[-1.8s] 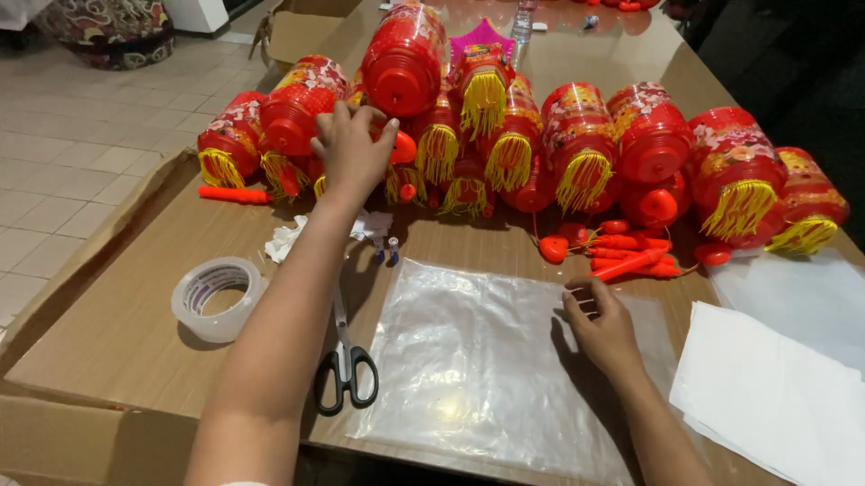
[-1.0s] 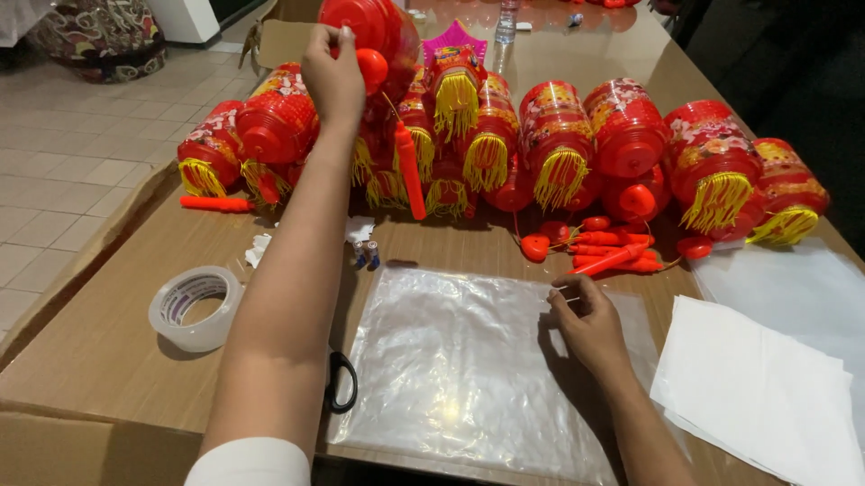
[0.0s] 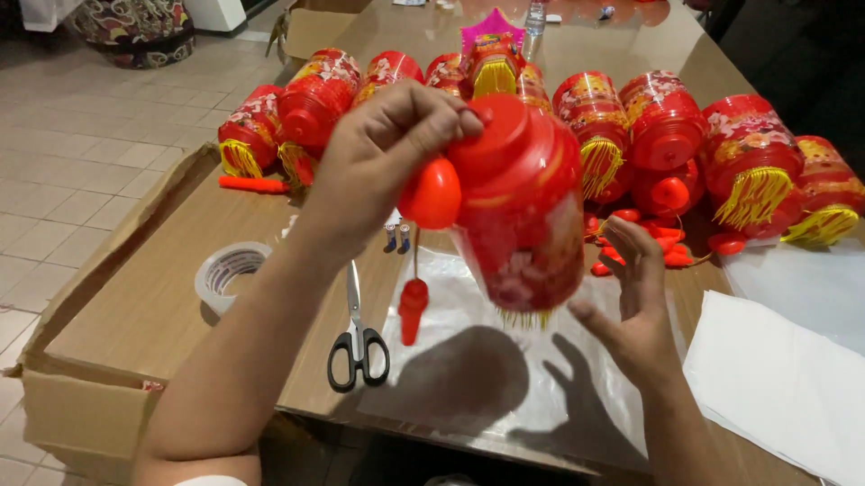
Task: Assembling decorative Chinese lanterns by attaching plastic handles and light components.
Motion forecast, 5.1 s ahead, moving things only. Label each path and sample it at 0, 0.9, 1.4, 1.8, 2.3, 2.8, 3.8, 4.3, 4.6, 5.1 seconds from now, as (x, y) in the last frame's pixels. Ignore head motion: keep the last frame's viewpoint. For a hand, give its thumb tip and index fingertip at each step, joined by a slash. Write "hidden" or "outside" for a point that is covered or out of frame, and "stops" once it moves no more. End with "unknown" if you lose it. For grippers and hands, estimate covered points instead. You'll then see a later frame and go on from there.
red lantern with yellow tassel: (519, 203) (520, 251) (530, 253) (525, 276) (513, 268) (537, 264) (567, 249) stops
red plastic handle tube: (411, 317) (411, 340) (461, 307) (456, 308) (450, 297) (445, 303) (445, 314) (466, 286) (464, 285) (441, 288)
red handle cap on cord: (415, 289) (404, 333) (464, 277) (462, 261) (449, 255) (451, 262) (460, 273) (465, 245) (472, 245) (472, 251)
black-handled scissors: (355, 335) (355, 335) (355, 335) (355, 335) (355, 335) (355, 335) (358, 327) (352, 308) (351, 277) (345, 270)
left hand: (448, 125)/(459, 130) (475, 276)/(470, 224) (466, 334)/(464, 301) (467, 302)/(461, 302) (465, 295)/(443, 282) (463, 299)/(437, 274) (366, 359)/(366, 314) (355, 300)/(360, 253) (370, 264)/(374, 219) (463, 285)/(458, 269)
right hand: (575, 302)/(613, 226) (518, 298)/(589, 228) (527, 301)/(583, 234) (548, 248)/(562, 256) (534, 235)/(542, 252) (553, 257)/(567, 252) (427, 318)/(431, 311) (454, 294)/(459, 276) (456, 285)/(477, 275) (472, 268)/(470, 278)

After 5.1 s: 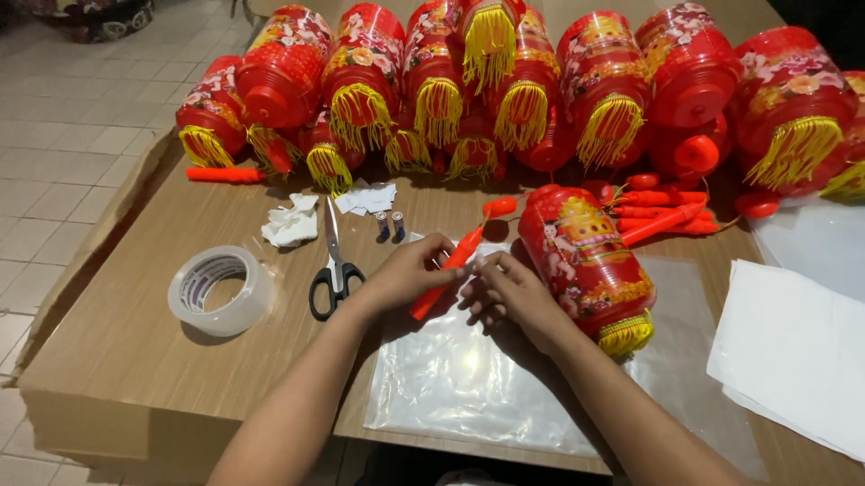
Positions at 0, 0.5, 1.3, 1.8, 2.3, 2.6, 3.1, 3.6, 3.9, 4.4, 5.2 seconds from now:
red plastic handle tube: (439, 283) (475, 279) (476, 276) (483, 277) (471, 287) (437, 300) (428, 290) (428, 278) (444, 263) (471, 267) (486, 254)
red handle cap on cord: (472, 239) hidden hidden hidden hidden (482, 274) (475, 261) (482, 261) (468, 285) (462, 295) (462, 295)
left hand: (463, 280)/(458, 260) (470, 291)/(479, 268) (473, 277)/(471, 247) (476, 290)/(478, 271) (485, 312)/(476, 277) (467, 281)/(474, 298) (454, 259)/(448, 320) (448, 246)/(466, 259) (461, 268)/(465, 248) (431, 237)/(424, 206) (408, 225)/(405, 210)
right hand: (473, 261)/(471, 269) (488, 242)/(497, 282) (504, 238)/(506, 280) (502, 245)/(506, 284) (492, 248)/(500, 287) (473, 250)/(482, 284) (465, 256)/(469, 259) (468, 264)/(472, 250) (475, 266)/(486, 260) (461, 287)/(461, 272) (481, 275)/(485, 255)

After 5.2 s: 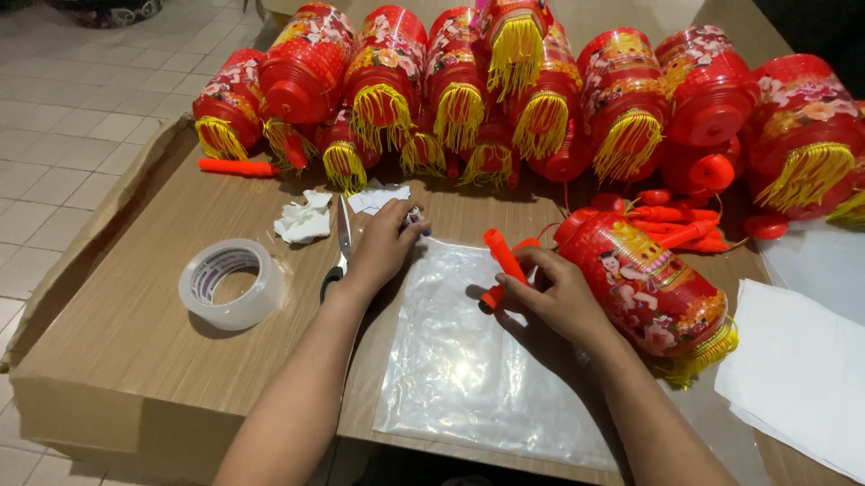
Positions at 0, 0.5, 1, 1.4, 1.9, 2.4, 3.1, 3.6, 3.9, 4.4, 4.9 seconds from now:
red lantern with yellow tassel: (643, 286) (643, 286) (643, 286) (643, 286) (643, 286) (577, 235) (451, 217) (476, 206) stops
red plastic handle tube: (507, 261) (498, 267) (490, 268) (494, 267) (521, 247) (519, 266) (515, 263) (502, 272) stops
red handle cap on cord: (491, 300) (491, 300) (491, 300) (491, 300) (487, 298) (447, 232) (416, 218) (453, 259) (451, 260) (455, 262) (459, 265)
pair of blue batteries: (415, 219) (461, 255) (443, 232) (476, 243) hidden hidden hidden hidden hidden hidden hidden
left hand: (429, 228)/(425, 213) (478, 256)/(478, 233) (449, 223)/(448, 201) (462, 241)/(472, 204) (486, 314)/(501, 299) (452, 243)/(467, 226) (418, 232)/(418, 207) (453, 271)/(454, 249) (453, 273)/(453, 249) (456, 275)/(455, 251) (465, 280)/(463, 258)
right hand: (502, 281)/(505, 262) (497, 288)/(497, 263) (489, 294)/(492, 269) (489, 291)/(490, 266) (507, 264)/(505, 249) (506, 275)/(501, 267) (507, 282)/(504, 258) (494, 286)/(494, 259) stops

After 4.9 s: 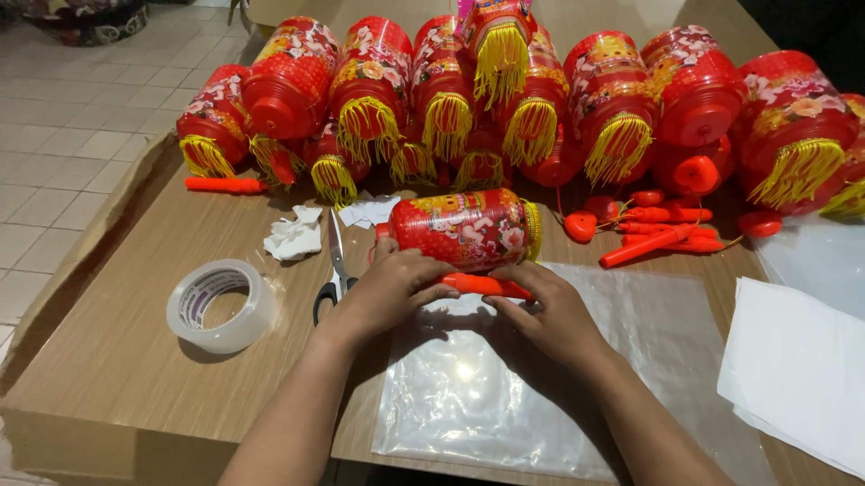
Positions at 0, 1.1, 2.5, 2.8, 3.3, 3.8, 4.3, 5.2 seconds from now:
red plastic handle tube: (492, 286) (490, 288) (493, 294) (495, 295) (495, 291) (496, 299) (505, 306) (508, 297)
red handle cap on cord: (450, 281) (451, 287) (456, 285) stops
left hand: (457, 295)/(455, 272) (459, 290)/(458, 284) (463, 299)/(465, 275) (464, 299)/(466, 277) (465, 291)/(468, 280) (467, 305)/(472, 282) stops
right hand: (490, 301)/(490, 274) (496, 301)/(493, 279) (493, 302)/(492, 287) (490, 304)/(490, 284) (489, 306)/(490, 282) (490, 306)/(486, 296) (502, 321)/(505, 294) (507, 314)/(505, 295)

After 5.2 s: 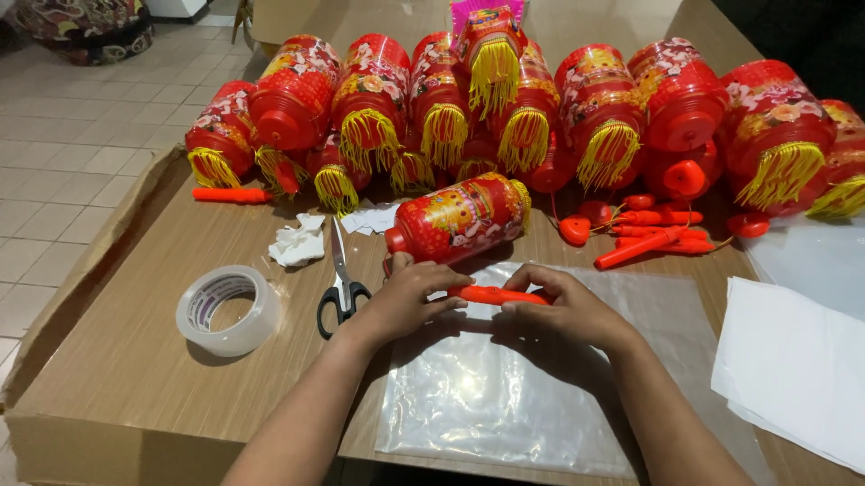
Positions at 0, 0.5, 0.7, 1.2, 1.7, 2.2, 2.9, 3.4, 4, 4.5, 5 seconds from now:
red plastic handle tube: (506, 297) (498, 298) (503, 299) (500, 300) (494, 302) (495, 299) (530, 295) (521, 304) (517, 305) (519, 293) (520, 303)
red handle cap on cord: (458, 292) (462, 291) (463, 290) (460, 290) (457, 295) (462, 292) (463, 281) (486, 297) (486, 299) (487, 295) (478, 285)
left hand: (467, 304)/(472, 283) (471, 305)/(477, 282) (469, 304)/(475, 280) (463, 285)/(472, 287) (459, 283)/(460, 305) (469, 302)/(471, 290) (460, 288)/(482, 264) (486, 309)/(500, 285) (488, 315)/(500, 290) (495, 313)/(502, 288) (487, 302)/(489, 273)
right hand: (505, 312)/(503, 295) (505, 289)/(498, 307) (501, 303)/(495, 298) (487, 317)/(494, 297) (484, 318)/(491, 298) (492, 305)/(493, 300) (510, 300)/(510, 281) (491, 298)/(483, 278) (493, 300)/(487, 280) (500, 298)/(490, 283) (498, 310)/(495, 289)

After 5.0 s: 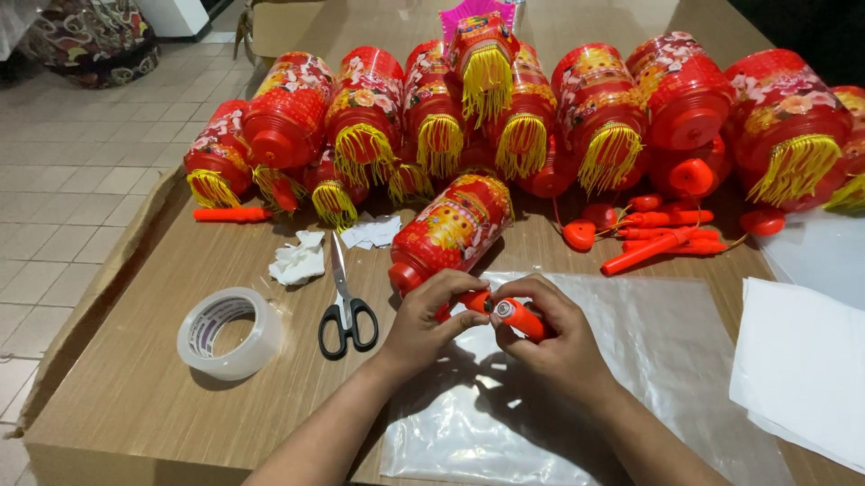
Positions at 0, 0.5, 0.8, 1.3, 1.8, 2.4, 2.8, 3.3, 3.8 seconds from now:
red plastic handle tube: (520, 319) (527, 314) (527, 318) (523, 321) (534, 314) (529, 317) (542, 302) (533, 311) (534, 293)
right hand: (498, 327)/(493, 304) (494, 321)/(497, 307) (502, 323)/(503, 305) (496, 329)/(495, 303) (510, 337)/(510, 316) (510, 336)/(503, 314) (506, 317)/(507, 304) (493, 305)/(499, 301) (494, 308)/(499, 292)

